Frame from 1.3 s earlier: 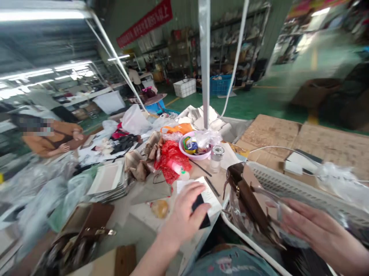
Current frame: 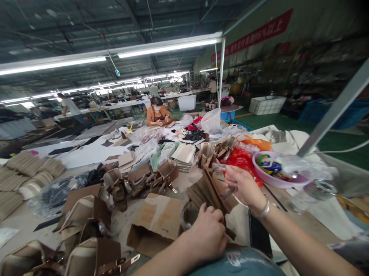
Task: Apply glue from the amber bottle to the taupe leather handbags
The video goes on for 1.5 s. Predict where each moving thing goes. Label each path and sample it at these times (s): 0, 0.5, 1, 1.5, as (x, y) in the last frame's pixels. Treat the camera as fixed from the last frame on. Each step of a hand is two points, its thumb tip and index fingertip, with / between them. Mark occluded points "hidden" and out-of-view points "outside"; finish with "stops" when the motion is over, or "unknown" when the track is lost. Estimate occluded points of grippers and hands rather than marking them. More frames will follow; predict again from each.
taupe leather handbag with plastic-wrapped handles: (208, 199) (209, 203) (196, 220) (184, 213)
left hand: (231, 244)/(225, 240) (202, 179)/(200, 169) (182, 206)/(189, 207) (178, 207)/(189, 204)
right hand: (227, 167)/(224, 171) (246, 157)/(257, 170) (214, 164)/(210, 165) (197, 230)/(187, 202)

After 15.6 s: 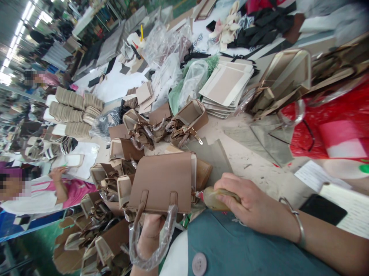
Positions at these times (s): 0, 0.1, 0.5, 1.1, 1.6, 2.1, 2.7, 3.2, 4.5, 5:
taupe leather handbag with plastic-wrapped handles: hidden (164, 183) (166, 181) (166, 182) (169, 181) (169, 179) (170, 179) (170, 180) (169, 177) (172, 163)
amber glue bottle with red nozzle: (217, 199) (217, 195) (221, 185) (225, 169) (226, 178) (225, 178) (228, 170) (227, 174) (221, 173) (217, 171)
right hand: (221, 195)/(218, 200) (221, 191)/(218, 195) (222, 179)/(219, 181) (227, 163)/(225, 164) (228, 170)/(226, 172) (225, 170)/(224, 173) (228, 164)/(227, 165) (227, 165)/(225, 167) (221, 164)/(220, 166) (217, 164)/(216, 165)

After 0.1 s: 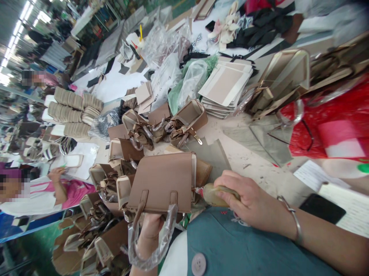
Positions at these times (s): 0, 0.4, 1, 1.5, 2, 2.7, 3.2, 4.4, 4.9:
taupe leather handbag with plastic-wrapped handles: (164, 184) (165, 182) (165, 182) (168, 181) (169, 180) (169, 180) (169, 180) (168, 177) (172, 163)
amber glue bottle with red nozzle: (217, 195) (220, 185) (224, 170) (225, 178) (224, 179) (227, 171) (226, 174) (221, 173) (216, 172)
left hand: (168, 204)/(169, 198) (167, 201)/(168, 200) (169, 214)/(170, 210) (173, 208)/(169, 210) (171, 200)/(169, 208) (171, 199)/(172, 205) (170, 201)/(171, 202) (170, 182)/(167, 175) (173, 155)/(177, 155)
right hand: (220, 192)/(217, 195) (221, 180)/(219, 181) (226, 163)/(225, 165) (227, 170)/(226, 172) (224, 170)/(223, 173) (228, 164)/(226, 166) (226, 165)/(225, 167) (220, 164)/(219, 166) (216, 164)/(215, 165)

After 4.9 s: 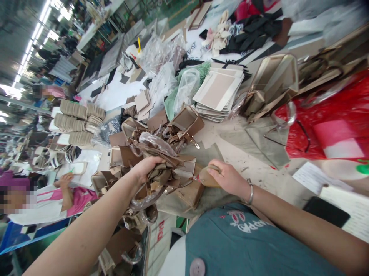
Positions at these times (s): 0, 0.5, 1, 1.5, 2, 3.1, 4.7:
taupe leather handbag with plastic-wrapped handles: (165, 170) (167, 165) (168, 160) (166, 161) (166, 160) (167, 159) (171, 160)
amber glue bottle with red nozzle: (209, 177) (208, 180) (207, 180) (208, 179) (208, 179) (207, 167) (208, 170)
right hand: (209, 169)/(209, 171) (214, 183)/(208, 183) (212, 186)/(207, 185) (214, 181)/(209, 180) (215, 178)/(210, 178) (215, 171)/(209, 171) (216, 174)/(209, 176)

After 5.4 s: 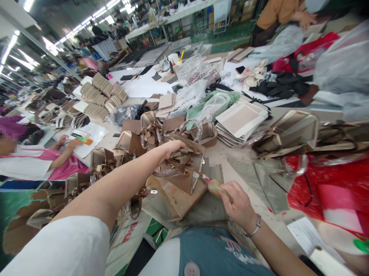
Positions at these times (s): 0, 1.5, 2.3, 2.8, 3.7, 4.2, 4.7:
amber glue bottle with red nozzle: (217, 189) (209, 187) (211, 186) (213, 182) (219, 169) (216, 174) (218, 175)
right hand: (222, 193)/(218, 188) (214, 186)/(209, 184) (216, 193)/(210, 188) (219, 188)/(212, 183) (225, 177)/(218, 174) (222, 182)/(216, 179) (223, 181)/(218, 179)

